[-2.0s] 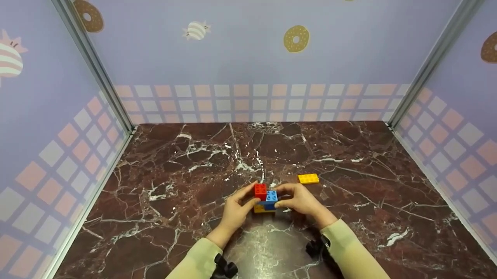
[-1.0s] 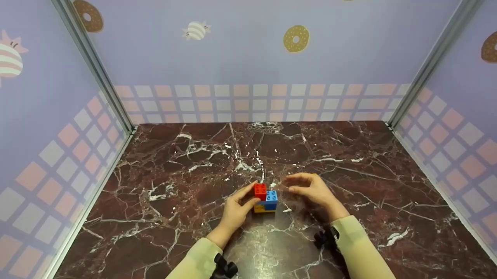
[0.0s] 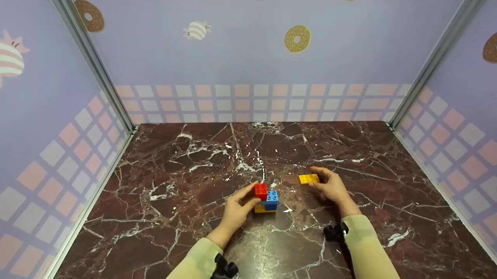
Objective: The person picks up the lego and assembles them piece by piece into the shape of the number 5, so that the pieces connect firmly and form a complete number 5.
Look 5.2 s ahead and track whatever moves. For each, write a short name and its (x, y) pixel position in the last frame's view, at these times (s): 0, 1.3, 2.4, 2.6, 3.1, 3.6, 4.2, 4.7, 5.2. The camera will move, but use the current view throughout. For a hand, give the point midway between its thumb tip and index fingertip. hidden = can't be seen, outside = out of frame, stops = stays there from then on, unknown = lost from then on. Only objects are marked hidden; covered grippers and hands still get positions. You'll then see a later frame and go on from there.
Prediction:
flat yellow lego plate: (309, 179) (301, 179) (282, 179) (276, 181) (269, 188) stops
right hand: (307, 173) (300, 177) (282, 176) (277, 178) (271, 184) stops

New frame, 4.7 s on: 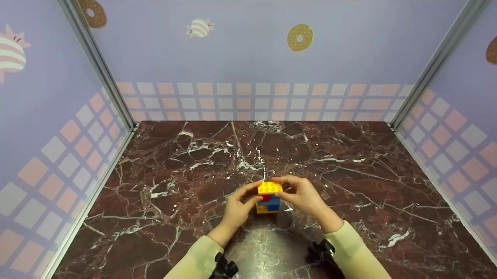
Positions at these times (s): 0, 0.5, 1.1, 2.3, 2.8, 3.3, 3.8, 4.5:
flat yellow lego plate: (269, 188) (270, 188) (270, 188) (270, 188) (270, 188) (267, 185) (265, 181) (264, 174)

